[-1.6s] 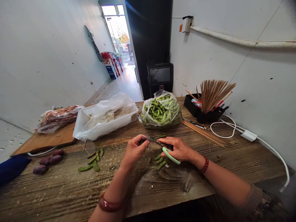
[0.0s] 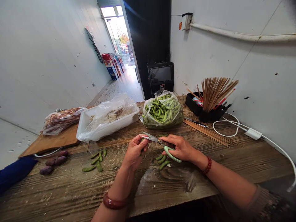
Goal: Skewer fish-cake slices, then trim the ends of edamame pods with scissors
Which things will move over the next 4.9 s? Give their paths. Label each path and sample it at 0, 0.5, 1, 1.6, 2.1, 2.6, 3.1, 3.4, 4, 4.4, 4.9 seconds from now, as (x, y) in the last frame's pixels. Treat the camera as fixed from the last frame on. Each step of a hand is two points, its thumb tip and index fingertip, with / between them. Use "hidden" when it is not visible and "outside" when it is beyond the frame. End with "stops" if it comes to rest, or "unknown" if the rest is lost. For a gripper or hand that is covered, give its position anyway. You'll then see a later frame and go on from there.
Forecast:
green edamame pod: (142, 148) (142, 149) (148, 145) hidden hidden hidden hidden hidden hidden hidden hidden
green edamame pod: (160, 157) (160, 157) (160, 157) (161, 154) (141, 143) (141, 143) (141, 143) (140, 142) (143, 138) (140, 141) (140, 141)
left hand: (149, 139)/(149, 138) (149, 139)/(147, 140) (157, 143)/(156, 145) (157, 154)/(158, 155) (152, 141)/(153, 141) (151, 141)/(151, 140) (152, 142)/(152, 141) (151, 141)/(151, 141) (149, 139)/(150, 135) (150, 139)/(148, 139) (151, 139)/(147, 138)
right hand: (163, 154)/(159, 140) (163, 154)/(158, 140) (164, 148)/(161, 136) (164, 149)/(160, 136) (164, 153)/(160, 138) (164, 154)/(160, 139) (165, 153)/(160, 140) (165, 154)/(160, 139) (164, 148)/(162, 135) (164, 149)/(161, 136) (163, 153)/(159, 139)

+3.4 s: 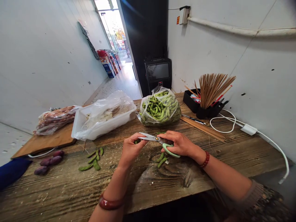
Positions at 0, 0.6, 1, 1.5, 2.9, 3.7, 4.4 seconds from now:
green edamame pod: (137, 141) (140, 136) (137, 139) (137, 139) (141, 133) (141, 147) (139, 140)
left hand: (148, 139)/(149, 139) (146, 137)/(147, 133) (147, 137)/(145, 137) (148, 137)/(144, 136) (141, 134)/(139, 134) (148, 137)/(145, 138) (141, 135)/(139, 134)

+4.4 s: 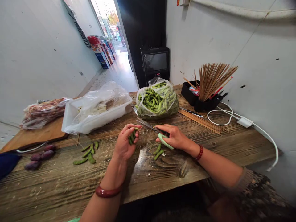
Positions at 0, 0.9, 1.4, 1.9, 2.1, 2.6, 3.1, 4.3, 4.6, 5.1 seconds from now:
scissors with pale green handles: (157, 131) (158, 128) (157, 131) (157, 135) (157, 135) (156, 131) (156, 132) (156, 132) (156, 132) (160, 124)
green edamame pod: (158, 149) (153, 146) (140, 129) (136, 136) (136, 135) (132, 133) (134, 128) (142, 138) (142, 138) (135, 125)
left hand: (136, 129)/(134, 128) (156, 148)/(157, 150) (145, 131)/(145, 131) (146, 134)/(148, 132) (146, 134)/(147, 132) (142, 131)/(141, 130) (136, 128)/(134, 125) (144, 128)/(147, 131) (145, 129)/(146, 132) (140, 127)/(140, 128)
right hand: (156, 141)/(154, 128) (157, 138)/(155, 125) (157, 143)/(153, 128) (157, 145)/(153, 129) (158, 144)/(153, 130) (157, 140)/(154, 129) (156, 142)/(154, 128) (157, 142)/(154, 128) (158, 142)/(154, 129) (160, 133)/(158, 122)

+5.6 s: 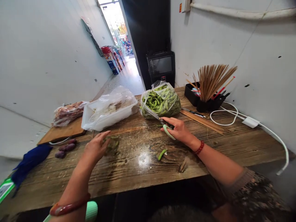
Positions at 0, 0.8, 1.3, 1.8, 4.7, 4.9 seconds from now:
scissors with pale green handles: (163, 123) (163, 123) (163, 120) (164, 124) (148, 121) (159, 118)
green edamame pod: (162, 154) (163, 152) (156, 140) (149, 129) (167, 133) (167, 133)
left hand: (110, 138)/(111, 133) (159, 153)/(159, 153) (157, 127)/(159, 127) (151, 132)/(152, 132) (173, 121)/(172, 123) (155, 119)/(152, 121)

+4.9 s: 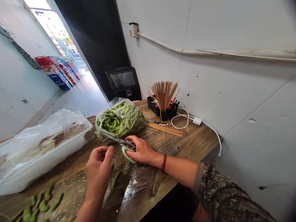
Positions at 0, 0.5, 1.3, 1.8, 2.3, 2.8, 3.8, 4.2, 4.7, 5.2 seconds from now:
scissors with pale green handles: (123, 143) (108, 155) (128, 158) (127, 157) stops
black and white pen: (161, 123) (161, 123) (161, 123) (156, 122) (180, 100) (176, 104) stops
red pen: (156, 104) (156, 104) (156, 104) (156, 104) (156, 104) (156, 104) (159, 105) (176, 98) (173, 103) (173, 103)
small bunch of bamboo skewers: (164, 129) (164, 129) (164, 129) (164, 129) (164, 129) (164, 129) (164, 129) (164, 129) (164, 129) (158, 131)
single bamboo skewer: (162, 128) (162, 128) (170, 135) (162, 139) (162, 139) (162, 139) (162, 139) (162, 139) (162, 139) hidden
left hand: (115, 148)/(113, 150) (116, 149)/(120, 145) (135, 153)/(138, 153) (134, 153)/(136, 152) stops
right hand: (126, 153)/(124, 140) (138, 144)/(137, 140) (174, 133)/(174, 136) (158, 123)/(158, 124) (176, 104)/(174, 103) (180, 103)/(177, 100) (164, 113)/(161, 111) (177, 97)/(176, 98) (169, 115)/(169, 114) (159, 135)/(154, 132)

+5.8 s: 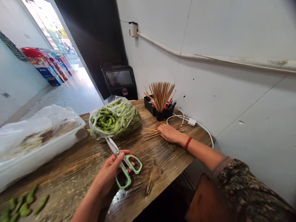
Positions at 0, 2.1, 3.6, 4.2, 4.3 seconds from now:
small bunch of bamboo skewers: (155, 133) hidden (161, 95) stops

